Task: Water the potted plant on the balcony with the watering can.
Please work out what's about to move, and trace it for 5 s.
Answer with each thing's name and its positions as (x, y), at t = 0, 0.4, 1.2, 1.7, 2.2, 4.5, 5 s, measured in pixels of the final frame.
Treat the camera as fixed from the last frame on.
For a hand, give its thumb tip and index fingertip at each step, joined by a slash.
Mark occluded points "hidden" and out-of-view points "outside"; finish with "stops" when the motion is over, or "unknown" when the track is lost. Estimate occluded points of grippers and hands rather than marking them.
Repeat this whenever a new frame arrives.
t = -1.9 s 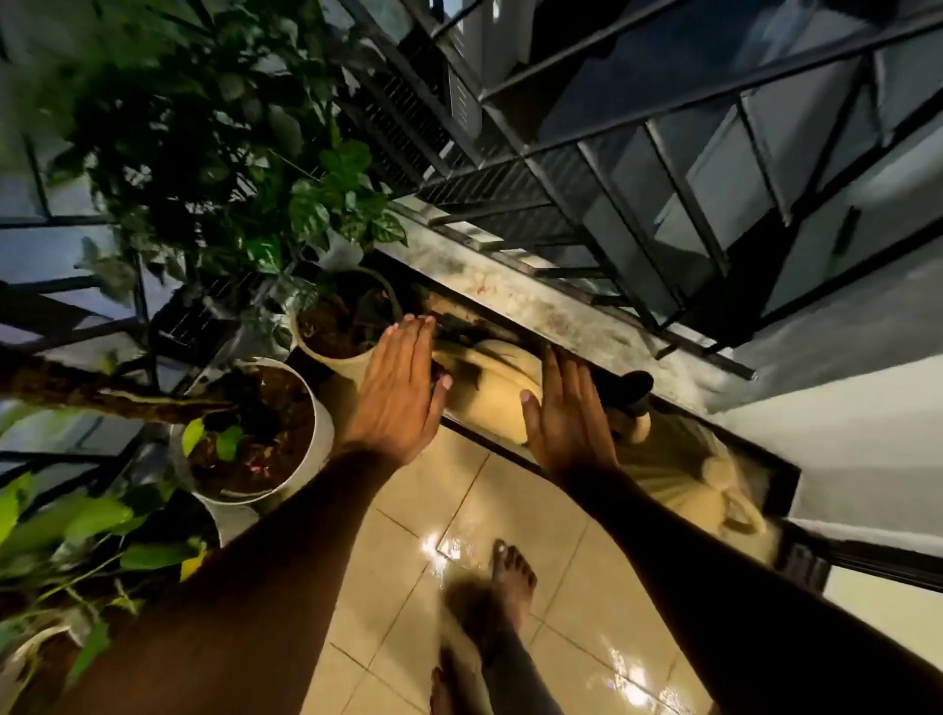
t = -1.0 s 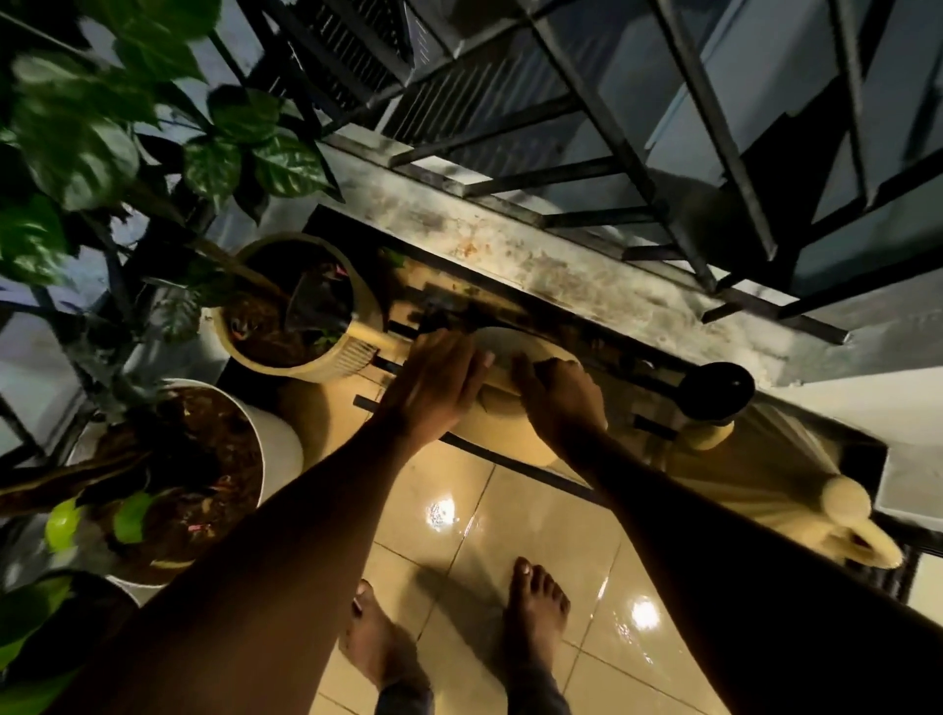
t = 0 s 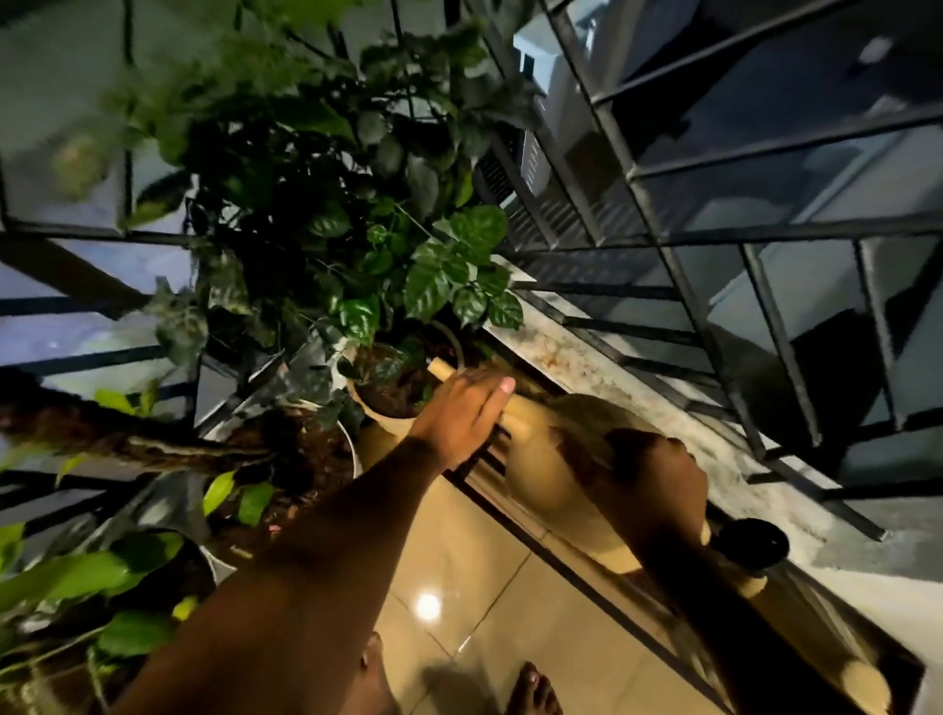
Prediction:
yellow watering can with black sprinkler head: (589, 479) (592, 474) (572, 417) (567, 449) (509, 506) outside outside
left hand: (507, 378)/(508, 396) (475, 353)/(482, 386) (434, 315)/(453, 328) (443, 345)/(451, 366) (364, 422)/(376, 424) (83, 706)/(161, 606) unknown
right hand: (567, 435)/(597, 464) (553, 407)/(578, 419) (473, 304)/(476, 299) (511, 370)/(501, 356) (418, 442)/(409, 417) outside outside

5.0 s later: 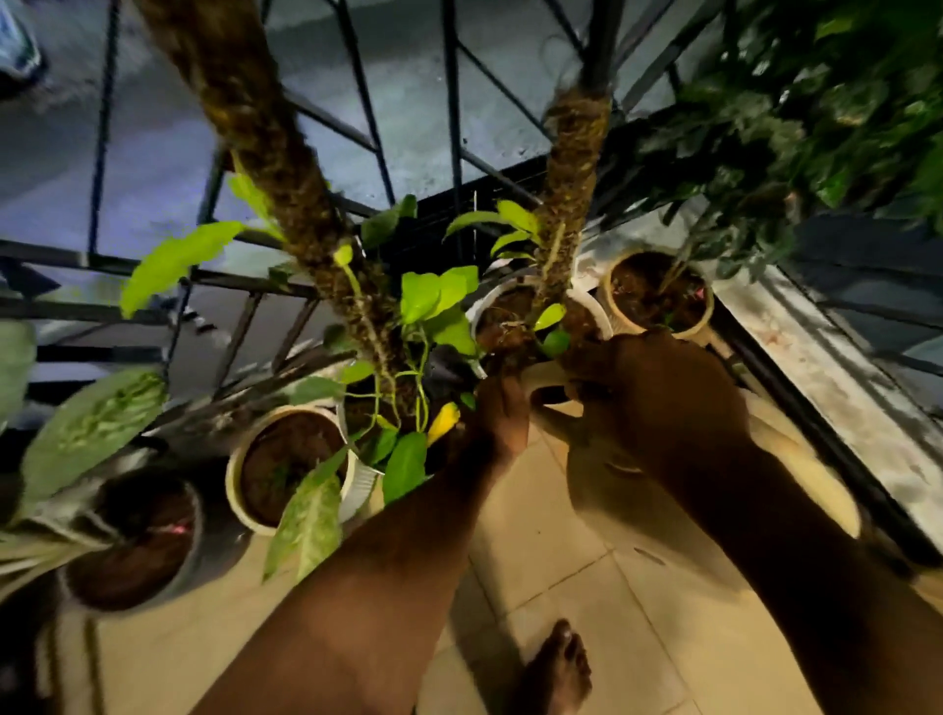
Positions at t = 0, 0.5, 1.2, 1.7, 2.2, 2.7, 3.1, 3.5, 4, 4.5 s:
yellow watering can with black sprinkler head: (678, 486) (657, 489) (626, 522) (532, 567) (441, 547) (339, 517) (359, 535) (298, 584) (149, 584) outside
right hand: (568, 384)/(562, 362) (515, 388)/(518, 388) (540, 437)/(571, 416) (432, 483)/(413, 444) (265, 507)/(276, 490) (176, 458)/(191, 440) (199, 481)/(204, 453) (142, 532)/(143, 503) outside outside

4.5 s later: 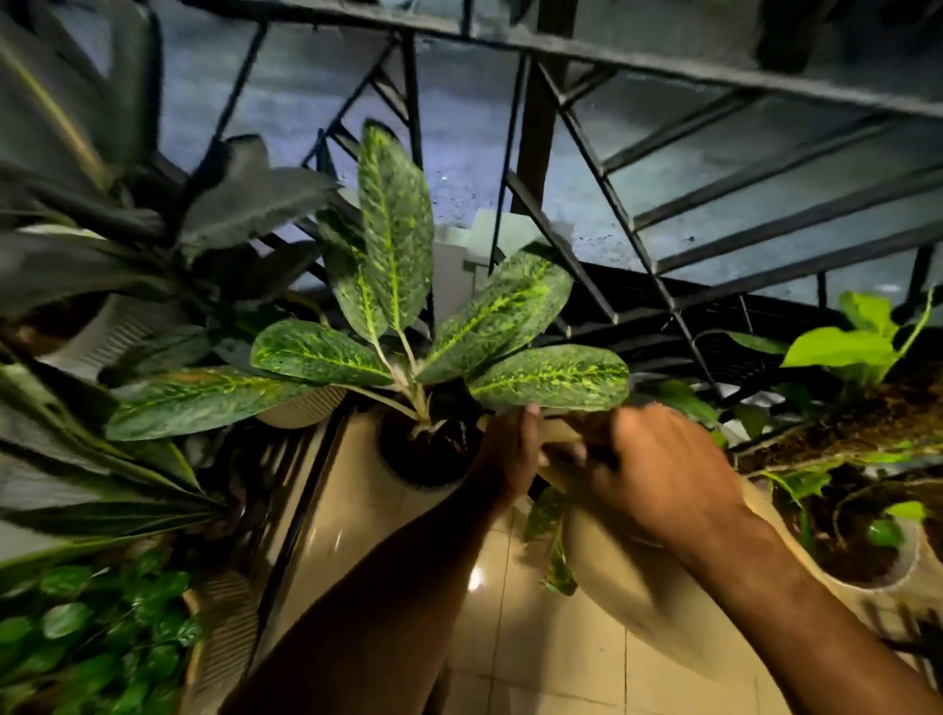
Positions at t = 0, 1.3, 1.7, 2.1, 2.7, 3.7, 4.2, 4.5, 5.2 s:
yellow watering can with black sprinkler head: (670, 553) (568, 246) (402, 99) (382, 197) (370, 182) (610, 521) outside outside (186, 600)
left hand: (538, 402)/(532, 399) outside/(224, 127) outside/(166, 131) (164, 193)/(223, 202) (180, 174)/(177, 145) (180, 341)/(137, 226) (114, 621)/(26, 508) (103, 595)/(67, 503) (68, 524)/(112, 490)
right hand: (573, 446)/(591, 440) outside outside outside outside (245, 270)/(410, 224) outside outside outside

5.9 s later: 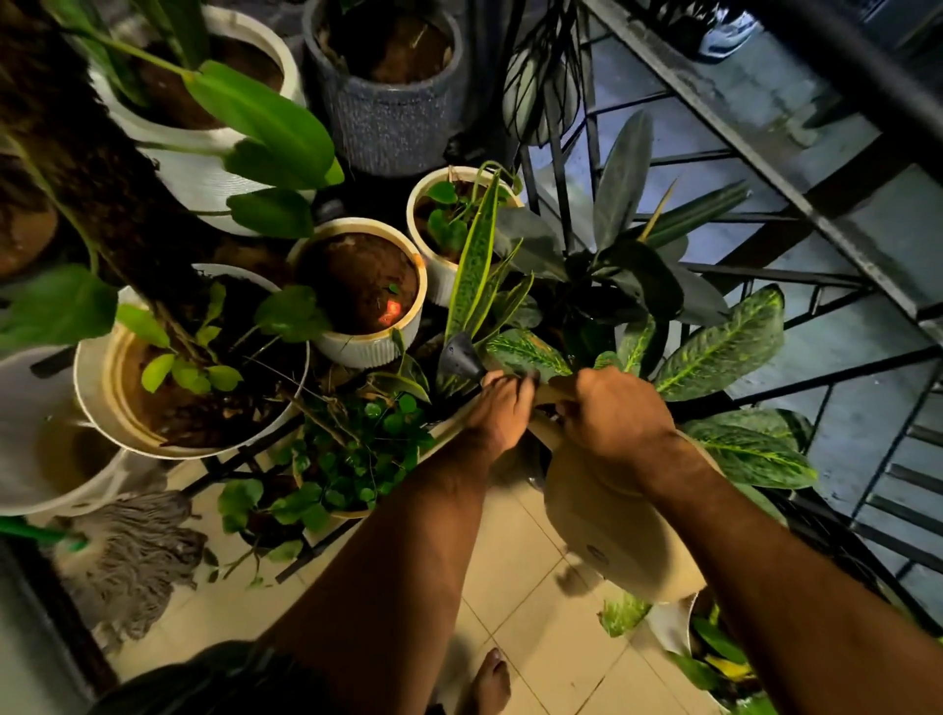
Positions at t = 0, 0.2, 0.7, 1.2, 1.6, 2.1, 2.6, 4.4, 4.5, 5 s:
yellow watering can with black sprinkler head: (626, 506) (640, 525) (701, 611) (718, 680) (634, 628) (589, 576) (593, 604) (380, 704) (379, 701) (355, 707)
left hand: (521, 399)/(523, 398) (539, 398)/(540, 395) (597, 452)/(574, 439) (561, 531)/(561, 495) (482, 513)/(482, 485) (445, 479)/(445, 435) (452, 488)/(456, 465) (264, 550)/(271, 516) (262, 551)/(274, 517) (209, 507)/(233, 464)
right hand: (556, 399)/(579, 398) (589, 434)/(612, 423) (674, 537)/(663, 485) (633, 600)/(634, 568) (521, 546)/(540, 532) (471, 484)/(479, 476) (490, 531)/(517, 508) (163, 637)/(214, 607) (161, 639)/(216, 603) (178, 599)/(240, 553)

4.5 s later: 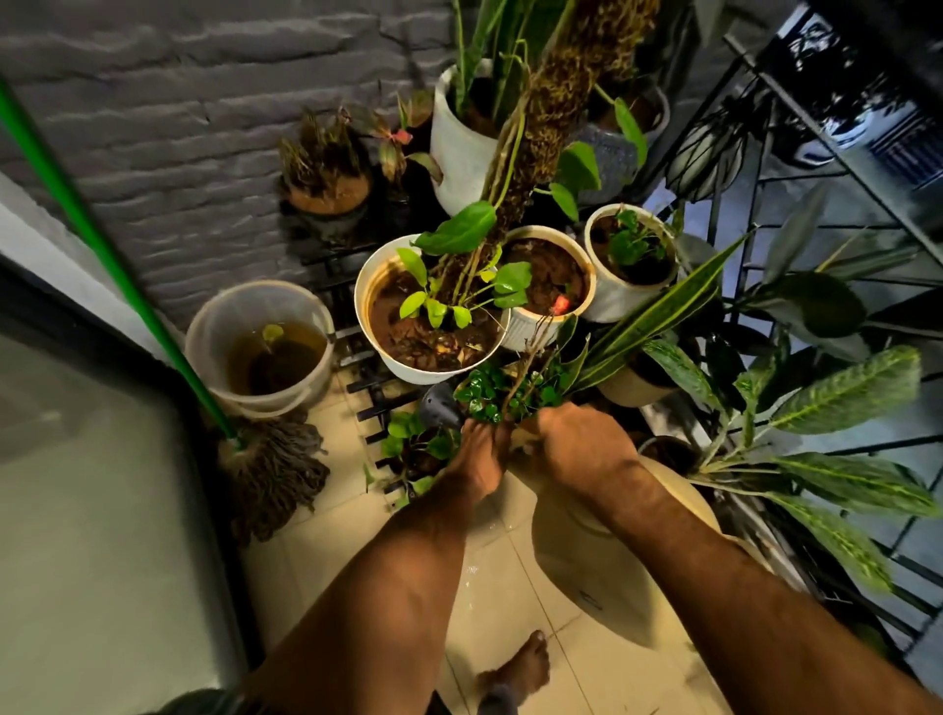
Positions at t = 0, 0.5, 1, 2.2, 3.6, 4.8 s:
yellow watering can with black sprinkler head: (619, 541) (644, 512) (693, 435) (631, 399) outside outside
left hand: (497, 440)/(501, 421) (526, 375)/(534, 355) (543, 379)/(536, 311) (534, 320)/(531, 315) (839, 284)/(849, 259) (839, 169)/(833, 151)
right hand: (516, 438)/(540, 431) (592, 389)/(613, 379) (596, 319)/(620, 311) (518, 282)/(542, 284) outside outside

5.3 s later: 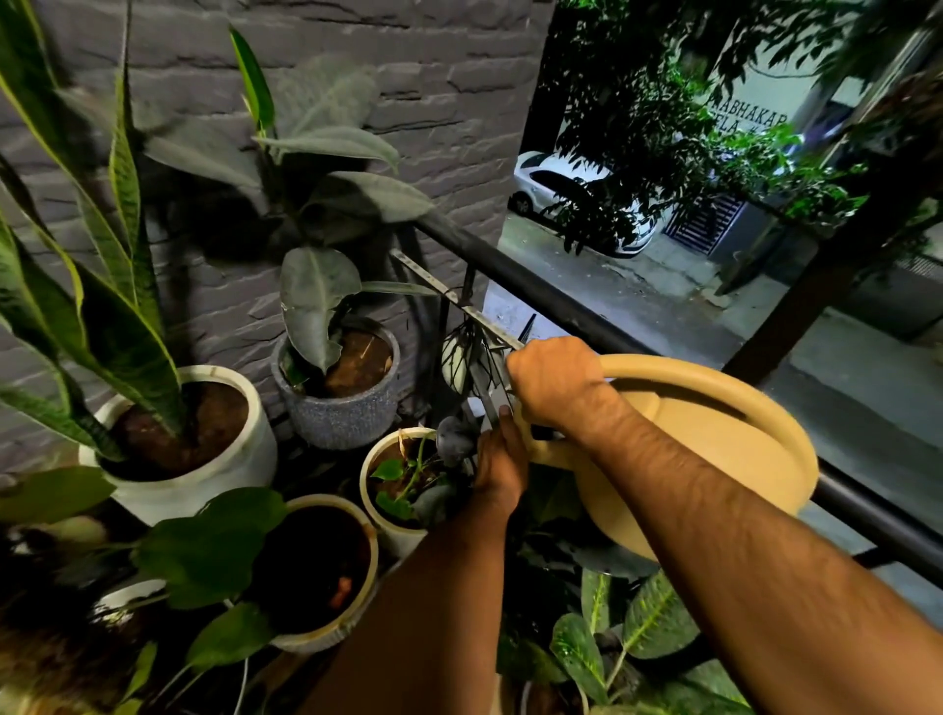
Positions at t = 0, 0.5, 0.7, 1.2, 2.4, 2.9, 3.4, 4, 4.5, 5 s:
yellow watering can with black sprinkler head: (685, 460) (709, 479) (680, 463) (641, 453) (549, 374) (527, 307) (509, 301) (512, 382) (474, 395) (398, 343)
right hand: (518, 382)/(524, 378) (541, 396)/(550, 388) (519, 392)/(520, 384) (487, 379)/(491, 375) (431, 278)/(432, 274) (378, 241)/(380, 244) (355, 246)/(359, 247) (404, 298)/(418, 285) (353, 317)/(363, 295) (219, 290)/(224, 267)

